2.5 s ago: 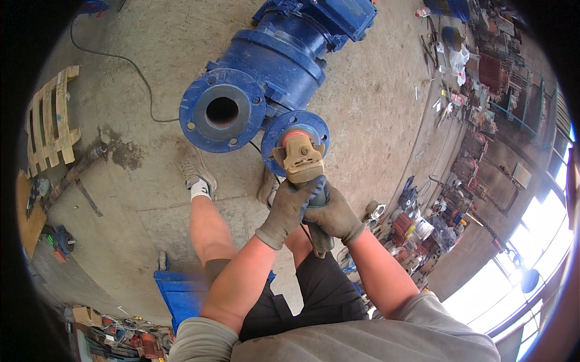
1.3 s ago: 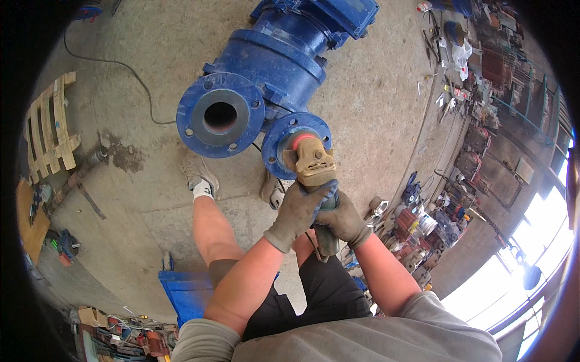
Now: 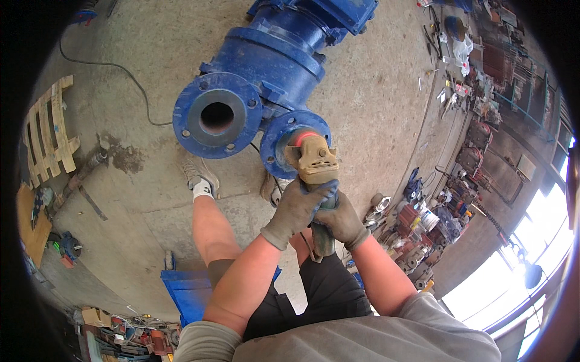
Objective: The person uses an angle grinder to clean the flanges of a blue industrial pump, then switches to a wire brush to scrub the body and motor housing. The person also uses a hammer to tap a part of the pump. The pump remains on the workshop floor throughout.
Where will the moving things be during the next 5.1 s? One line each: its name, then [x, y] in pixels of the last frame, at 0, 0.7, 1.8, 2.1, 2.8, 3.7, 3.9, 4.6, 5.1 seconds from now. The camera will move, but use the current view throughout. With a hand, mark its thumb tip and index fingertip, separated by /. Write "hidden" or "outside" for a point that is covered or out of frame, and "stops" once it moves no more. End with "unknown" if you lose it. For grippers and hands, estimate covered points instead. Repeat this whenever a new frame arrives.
left hand: [332, 187]/[329, 174] [327, 202]/[321, 182] [327, 198]/[324, 183] [329, 193]/[323, 178] [334, 191]/[331, 174] [329, 187]/[328, 174] [329, 187]/[324, 173] [332, 197]/[328, 182] [331, 197]/[321, 174]
right hand: [307, 214]/[309, 192] [307, 225]/[309, 197] [302, 222]/[303, 197] [302, 220]/[301, 198] [304, 211]/[307, 191] [301, 208]/[305, 190] [301, 208]/[304, 187] [300, 215]/[302, 197] [297, 215]/[298, 197]

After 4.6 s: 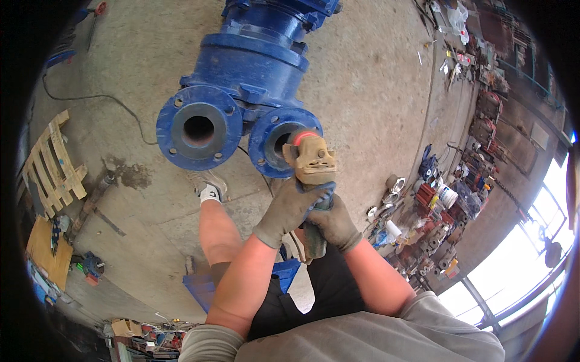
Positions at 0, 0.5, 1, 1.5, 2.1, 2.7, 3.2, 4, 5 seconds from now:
green and tan angle grinder: [315, 186] [311, 184] [320, 182] [321, 185] [320, 189] [319, 192] [318, 187] [320, 202] [298, 188]
left hand: [328, 191]/[325, 174] [328, 191]/[317, 167] [338, 188]/[332, 171] [332, 189]/[328, 172] [336, 190]/[332, 174] [335, 195]/[332, 180] [334, 195]/[329, 175] [335, 210]/[326, 190] [309, 194]/[300, 176]
right hand: [299, 211]/[302, 193] [298, 212]/[298, 193] [303, 205]/[305, 188] [301, 208]/[306, 189] [303, 207]/[304, 191] [302, 211]/[305, 194] [303, 215]/[303, 196] [308, 226]/[311, 205] [290, 218]/[290, 192]

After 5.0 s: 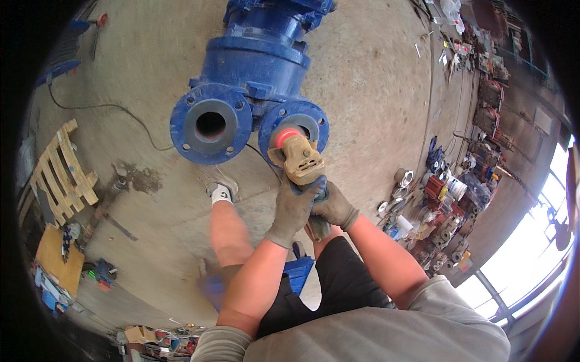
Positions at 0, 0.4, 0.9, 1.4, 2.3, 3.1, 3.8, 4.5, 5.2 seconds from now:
green and tan angle grinder: [307, 181] [304, 208] [301, 195] [196, 230] [329, 184] [296, 119] [299, 117] [306, 110] [362, 128]
left hand: [318, 185]/[309, 169] [315, 213]/[309, 196] [307, 198]/[302, 185] [176, 207]/[188, 196] [359, 194]/[337, 163] [318, 123]/[301, 118] [317, 118]/[300, 113] [316, 104]/[300, 106] [381, 133]/[369, 128]
right hand: [301, 210]/[300, 186] [299, 226]/[296, 210] [290, 243]/[306, 207] [265, 283]/[241, 250] [310, 222]/[305, 196] [300, 149]/[290, 148] [304, 143]/[296, 142] [307, 119]/[298, 122] [365, 202]/[376, 163]

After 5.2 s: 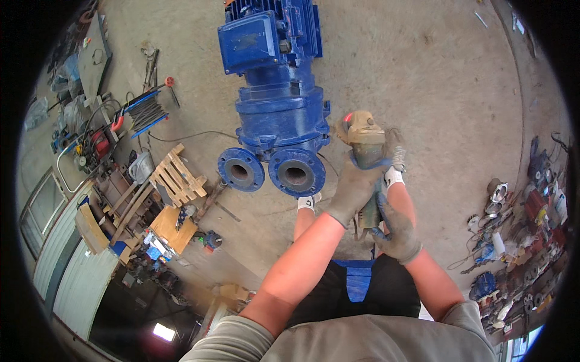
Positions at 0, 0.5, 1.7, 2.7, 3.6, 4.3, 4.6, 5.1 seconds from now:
green and tan angle grinder: [367, 158] [342, 156] [338, 146] [347, 113] [334, 94] [302, 103] [290, 105] [285, 103]
left hand: [384, 164]/[377, 156] [357, 153]/[342, 141] [346, 136]/[331, 143] [359, 112]/[354, 99] [342, 89]/[336, 82] [302, 95]/[302, 90] [288, 96]/[289, 94] [290, 99]/[293, 96]
right hand: [373, 232]/[381, 197] [348, 197]/[352, 171] [349, 167]/[349, 155] [376, 132]/[363, 104] [357, 109]/[338, 84] [326, 116]/[317, 89] [314, 115]/[304, 91] [307, 123]/[307, 101]

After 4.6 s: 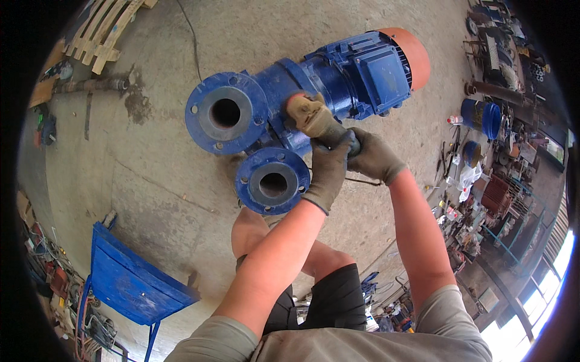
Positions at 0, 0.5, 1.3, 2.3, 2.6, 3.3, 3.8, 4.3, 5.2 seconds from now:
green and tan angle grinder: [330, 131] [329, 125] [352, 253] [294, 135] [300, 86] outside outside [284, 50] [281, 48]
left hand: [354, 134]/[334, 123] [352, 138]/[333, 126] [222, 277]/[220, 255] outside unknown
right hand: [342, 163]/[345, 137] [335, 162]/[341, 145] [331, 258]/[331, 249] [262, 123]/[269, 125] [253, 47]/[268, 79] outside outside [282, 27]/[273, 42] [288, 27]/[274, 48]

